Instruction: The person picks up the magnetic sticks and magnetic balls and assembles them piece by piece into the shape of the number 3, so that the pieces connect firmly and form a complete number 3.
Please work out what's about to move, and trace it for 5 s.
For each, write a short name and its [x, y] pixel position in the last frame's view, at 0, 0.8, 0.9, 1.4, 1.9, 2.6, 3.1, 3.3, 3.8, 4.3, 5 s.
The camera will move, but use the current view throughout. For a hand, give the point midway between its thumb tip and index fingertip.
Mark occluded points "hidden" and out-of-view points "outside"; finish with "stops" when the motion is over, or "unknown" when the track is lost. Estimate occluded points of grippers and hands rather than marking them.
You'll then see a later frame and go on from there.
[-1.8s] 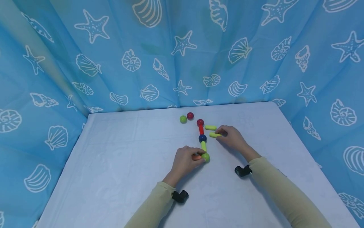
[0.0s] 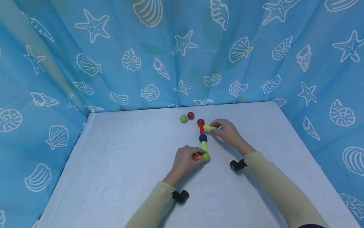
yellow-green magnetic stick: [209, 127] [199, 121] [198, 121] [194, 120] [192, 121] stops
right hand: [212, 127] [202, 122] [201, 121] [197, 120] [195, 121] [195, 122] [195, 123] [195, 123] [202, 120] stops

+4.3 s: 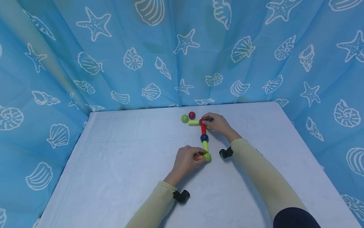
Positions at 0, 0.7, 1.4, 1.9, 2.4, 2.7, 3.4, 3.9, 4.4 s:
left hand: [209, 154] [208, 153] [192, 142] [181, 136] [178, 128] [178, 125] [183, 120] [185, 117] [187, 119]

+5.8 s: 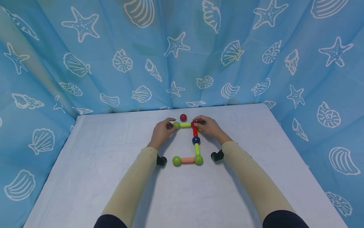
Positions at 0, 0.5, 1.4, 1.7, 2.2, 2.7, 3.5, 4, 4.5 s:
yellow-green magnetic stick: [201, 130] [201, 130] [201, 130] [201, 130] [203, 129] [203, 130] [208, 137] [209, 141] [210, 142]
right hand: [197, 123] [197, 123] [199, 123] [202, 125] [207, 129] [207, 130] [211, 137] [212, 140] [212, 141]

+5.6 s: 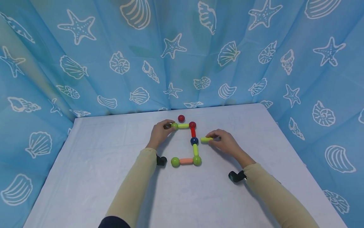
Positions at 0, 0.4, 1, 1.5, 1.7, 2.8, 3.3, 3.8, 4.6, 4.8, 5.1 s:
yellow-green magnetic stick: [206, 139] [200, 136] [188, 136] [184, 138] [184, 139] [184, 141] stops
right hand: [210, 139] [203, 135] [191, 136] [187, 138] [187, 138] [187, 140] [188, 140] [188, 140] [195, 139] stops

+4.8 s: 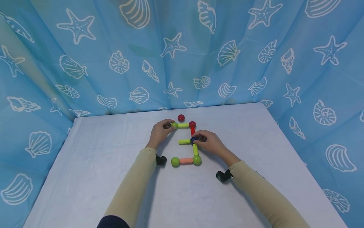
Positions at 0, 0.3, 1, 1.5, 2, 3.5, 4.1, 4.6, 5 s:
red magnetic ball: [181, 118] [181, 118] [181, 118] [181, 118] [181, 118] [168, 121] [166, 126] [166, 131] [168, 135]
left hand: [178, 125] [178, 124] [178, 120] [183, 118] [185, 117] [173, 120] [172, 126] [171, 130] [173, 134]

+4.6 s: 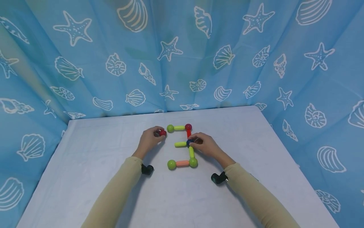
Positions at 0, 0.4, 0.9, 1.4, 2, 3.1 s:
red magnetic ball: [163, 133] [164, 137] [167, 141] [169, 142] [171, 144] [167, 144]
left hand: [168, 133] [169, 136] [171, 140] [174, 142] [175, 142] [172, 143]

